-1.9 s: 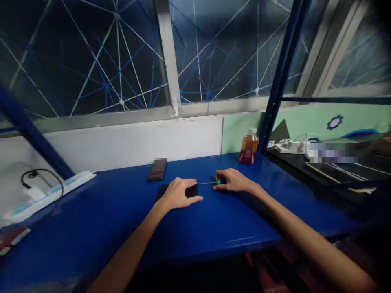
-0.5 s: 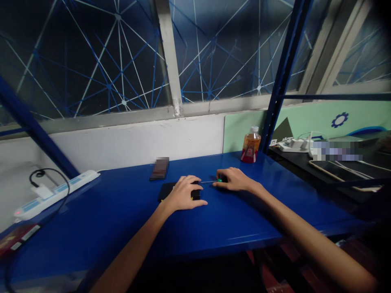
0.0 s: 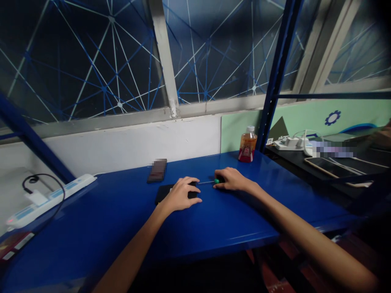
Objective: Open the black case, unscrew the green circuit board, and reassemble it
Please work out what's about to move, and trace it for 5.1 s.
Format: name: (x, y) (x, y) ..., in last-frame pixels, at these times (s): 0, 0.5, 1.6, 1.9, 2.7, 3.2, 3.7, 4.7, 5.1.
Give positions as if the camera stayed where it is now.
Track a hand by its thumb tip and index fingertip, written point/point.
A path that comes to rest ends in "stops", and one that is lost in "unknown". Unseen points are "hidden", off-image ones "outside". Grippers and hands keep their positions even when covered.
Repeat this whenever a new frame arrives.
left hand: (202, 201)/(202, 194) (202, 202)/(200, 181) (205, 200)/(201, 186) (204, 198)/(201, 185) (198, 203)/(198, 181) stops
right hand: (214, 187)/(217, 181) (213, 188)/(218, 184) (214, 180)/(219, 180) (214, 178)/(221, 180) (214, 184)/(225, 189) (215, 187)/(223, 192) (215, 188)/(224, 193) (216, 199)/(221, 190) (212, 188)/(220, 191)

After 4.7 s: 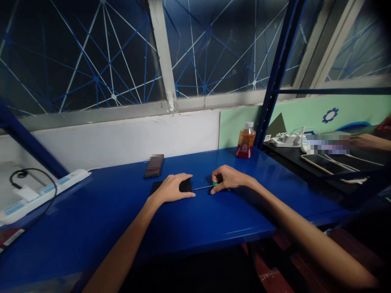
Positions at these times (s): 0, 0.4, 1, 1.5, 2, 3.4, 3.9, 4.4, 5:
right hand: (213, 195)/(218, 186) (210, 184)/(218, 187) (209, 186)/(214, 183) (213, 190)/(216, 186) (212, 189)/(216, 189) (216, 194)/(220, 189) (212, 186)/(220, 189) stops

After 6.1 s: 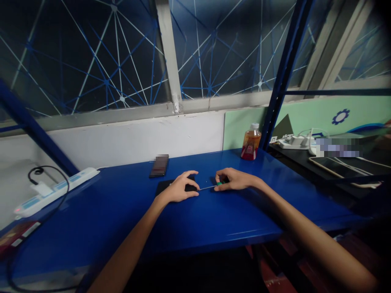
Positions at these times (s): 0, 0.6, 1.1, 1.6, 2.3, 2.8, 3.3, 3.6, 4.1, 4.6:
green-handled screwdriver: (218, 186) (218, 184) (225, 172) (224, 173) stops
left hand: (199, 194)/(200, 192) (200, 191)/(200, 191) (202, 187)/(205, 176) (203, 193)/(202, 188) (204, 190)/(202, 185) (206, 193)/(205, 186) (206, 190)/(203, 186) (206, 190)/(206, 184) (191, 192)/(192, 179) (190, 179)/(187, 173)
right hand: (217, 191)/(219, 185) (217, 187)/(221, 185) (224, 174)/(230, 173) (223, 174)/(228, 174) stops

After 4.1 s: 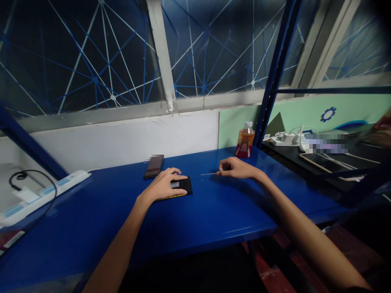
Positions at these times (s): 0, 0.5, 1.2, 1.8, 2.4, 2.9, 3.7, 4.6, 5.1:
green-handled screwdriver: (219, 173) (218, 174) (217, 175) (216, 175) (214, 181) stops
left hand: (186, 191)/(187, 179) (185, 179)/(182, 172) (184, 180)/(184, 173) (179, 177)/(169, 178) (182, 178)/(179, 175) (183, 179)/(177, 174) (188, 185)/(188, 175) (189, 191)/(191, 179) (189, 186)/(191, 178)
right hand: (218, 175)/(223, 174) (217, 175)/(223, 175) (217, 176)/(222, 176) (216, 177)/(221, 178) (214, 183)/(220, 187) (213, 182)/(220, 186) (214, 187)/(219, 184) (209, 184)/(215, 184) (210, 186)/(217, 185)

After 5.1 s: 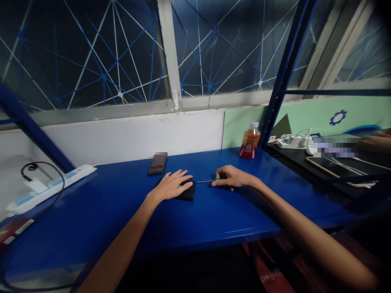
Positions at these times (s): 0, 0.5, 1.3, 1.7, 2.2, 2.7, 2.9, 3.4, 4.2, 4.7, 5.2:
right hand: (214, 185)/(221, 185) (215, 181)/(220, 183) (214, 184)/(223, 184) (214, 177)/(221, 183) (215, 186)/(218, 181) (214, 181)/(221, 183) (214, 185)/(219, 181) (213, 183)/(220, 181) stops

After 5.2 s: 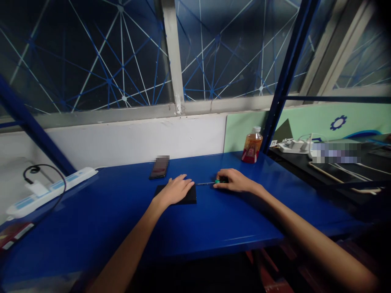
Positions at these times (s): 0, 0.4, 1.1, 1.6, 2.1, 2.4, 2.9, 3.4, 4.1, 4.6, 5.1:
green-handled screwdriver: (216, 182) (217, 182) (220, 172) (220, 172) (218, 191) stops
right hand: (215, 187)/(218, 184) (216, 187)/(220, 181) (219, 177)/(224, 174) (218, 176)/(225, 177) (219, 194)/(225, 196) (219, 195)/(225, 197) (218, 193)/(226, 196) (214, 192)/(221, 196) (215, 189)/(219, 193) (216, 199)/(219, 192) (217, 199)/(220, 190)

